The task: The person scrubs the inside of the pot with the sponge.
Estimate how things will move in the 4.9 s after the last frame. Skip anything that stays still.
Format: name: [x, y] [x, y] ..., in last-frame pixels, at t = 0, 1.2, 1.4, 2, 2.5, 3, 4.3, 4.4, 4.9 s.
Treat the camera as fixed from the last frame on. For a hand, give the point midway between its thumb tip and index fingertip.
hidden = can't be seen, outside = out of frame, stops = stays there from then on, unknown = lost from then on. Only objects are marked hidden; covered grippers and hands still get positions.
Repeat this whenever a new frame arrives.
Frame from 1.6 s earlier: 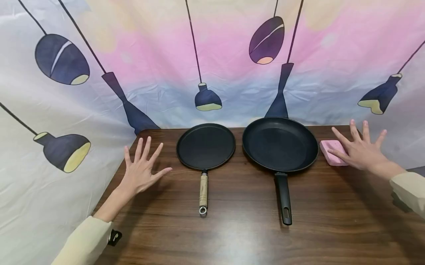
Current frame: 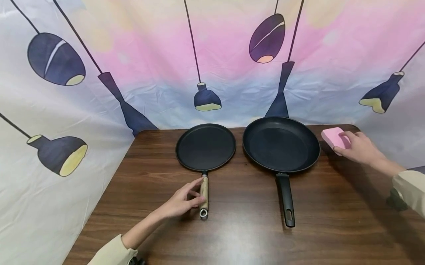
pink sponge: [335, 139] [244, 134] [226, 138] [219, 145] [206, 158] [191, 154] [193, 156] [195, 157] [195, 150]
right hand: [335, 142] [241, 135] [224, 139] [216, 146] [203, 161] [187, 156] [191, 157] [192, 161] [193, 153]

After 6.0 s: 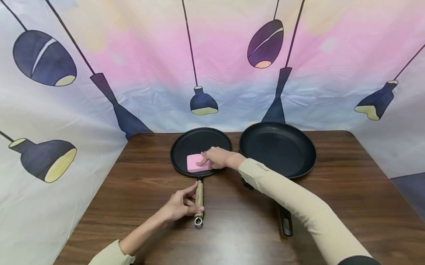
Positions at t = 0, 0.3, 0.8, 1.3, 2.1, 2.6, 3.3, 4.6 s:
pink sponge: [199, 163] [200, 166] [202, 137] [205, 149] [210, 140] [215, 150] [198, 164] [183, 148]
right hand: [198, 164] [199, 167] [200, 141] [203, 151] [208, 142] [211, 153] [193, 169] [176, 150]

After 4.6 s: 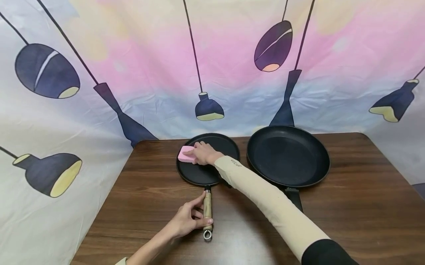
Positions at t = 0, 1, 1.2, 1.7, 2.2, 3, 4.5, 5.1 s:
pink sponge: [189, 155] [216, 171] [219, 168] [217, 171] [217, 171] [221, 155] [207, 142] [192, 154]
right hand: [182, 157] [214, 169] [219, 165] [217, 169] [217, 169] [217, 159] [204, 142] [191, 153]

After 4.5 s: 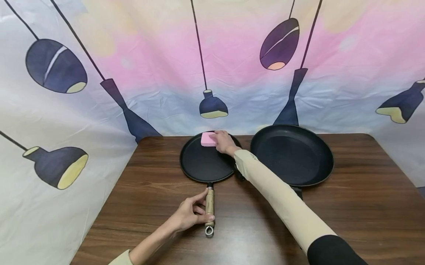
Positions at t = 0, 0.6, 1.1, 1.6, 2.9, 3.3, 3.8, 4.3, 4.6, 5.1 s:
pink sponge: [211, 140] [196, 152] [207, 141] [199, 153] [202, 145] [195, 162] [209, 140] [206, 160] [206, 162] [210, 144]
right hand: [208, 140] [195, 150] [206, 139] [199, 148] [200, 145] [194, 160] [205, 141] [205, 159] [204, 160] [207, 146]

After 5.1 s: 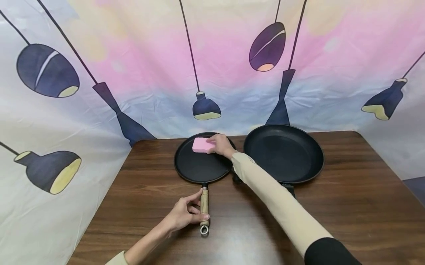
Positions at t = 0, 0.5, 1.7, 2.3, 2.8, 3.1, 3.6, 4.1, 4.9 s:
pink sponge: [204, 145] [207, 169] [218, 148] [211, 169] [206, 141] [199, 144] [195, 165] [215, 158] [273, 141]
left hand: [200, 203] [201, 203] [200, 203] [201, 204] [200, 203] [201, 203] [200, 203] [199, 199] [272, 210]
right hand: [201, 147] [207, 167] [216, 151] [212, 169] [203, 142] [195, 146] [192, 168] [215, 160] [271, 144]

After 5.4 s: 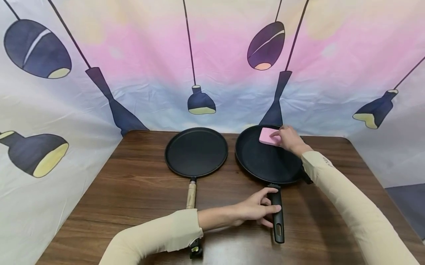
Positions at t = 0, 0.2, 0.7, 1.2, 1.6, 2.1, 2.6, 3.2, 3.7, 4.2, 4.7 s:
pink sponge: [271, 137] [280, 135] [303, 149] [296, 173] [265, 170] [250, 151] [255, 138] [283, 131] [302, 147] [305, 168] [265, 170]
right hand: [271, 140] [281, 138] [304, 153] [291, 174] [262, 171] [250, 154] [254, 142] [284, 130] [303, 149] [297, 170] [261, 171]

